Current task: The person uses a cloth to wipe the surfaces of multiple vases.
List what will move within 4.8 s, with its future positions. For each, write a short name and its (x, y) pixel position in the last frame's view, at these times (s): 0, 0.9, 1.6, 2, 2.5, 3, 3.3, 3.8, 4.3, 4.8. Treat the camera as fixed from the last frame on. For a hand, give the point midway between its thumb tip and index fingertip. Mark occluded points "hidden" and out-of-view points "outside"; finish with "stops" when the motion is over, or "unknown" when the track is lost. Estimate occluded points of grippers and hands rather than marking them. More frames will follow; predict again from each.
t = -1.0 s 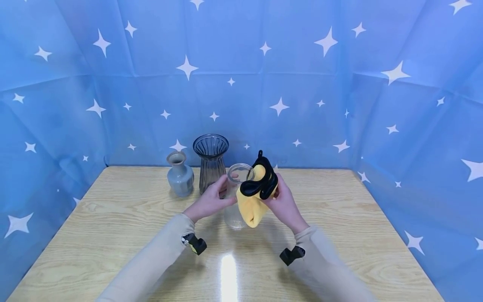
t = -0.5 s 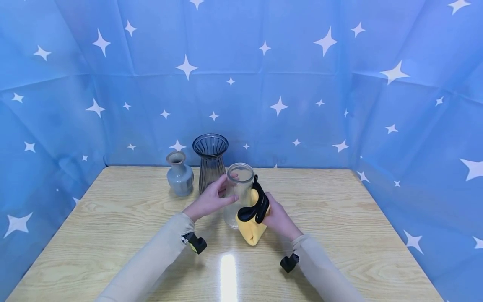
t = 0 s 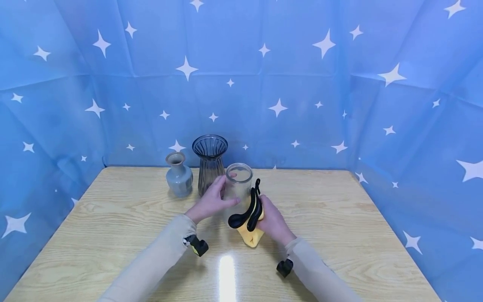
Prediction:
yellow cloth with black trim: (250, 217) (257, 188) (251, 215) (251, 217) (253, 205) (256, 188) (255, 193) (253, 217) (252, 218) (256, 199)
right hand: (257, 213) (266, 180) (261, 210) (260, 213) (263, 199) (266, 181) (265, 189) (263, 211) (262, 213) (266, 192)

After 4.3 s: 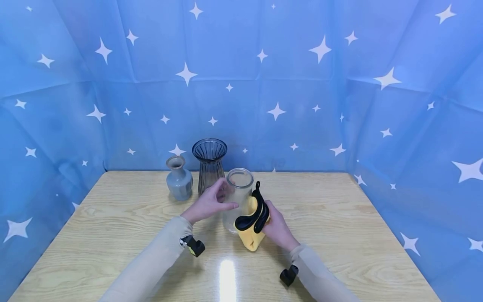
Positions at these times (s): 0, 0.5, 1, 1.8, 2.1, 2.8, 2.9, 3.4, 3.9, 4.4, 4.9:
clear glass vase: (239, 200) (236, 201) (236, 202) (239, 201) (239, 201) (237, 203) (237, 203) (238, 202) (239, 201) (244, 199) (246, 187)
yellow cloth with black trim: (252, 220) (255, 201) (258, 191) (256, 220) (255, 219) (258, 187) (259, 187) (258, 202) (257, 220) (276, 218) (290, 222)
left hand: (241, 196) (241, 197) (242, 198) (243, 197) (244, 198) (246, 198) (245, 199) (243, 199) (243, 199) (248, 194) (249, 181)
right hand: (261, 215) (266, 194) (266, 186) (261, 213) (262, 211) (268, 180) (268, 180) (263, 199) (266, 212) (282, 213) (296, 216)

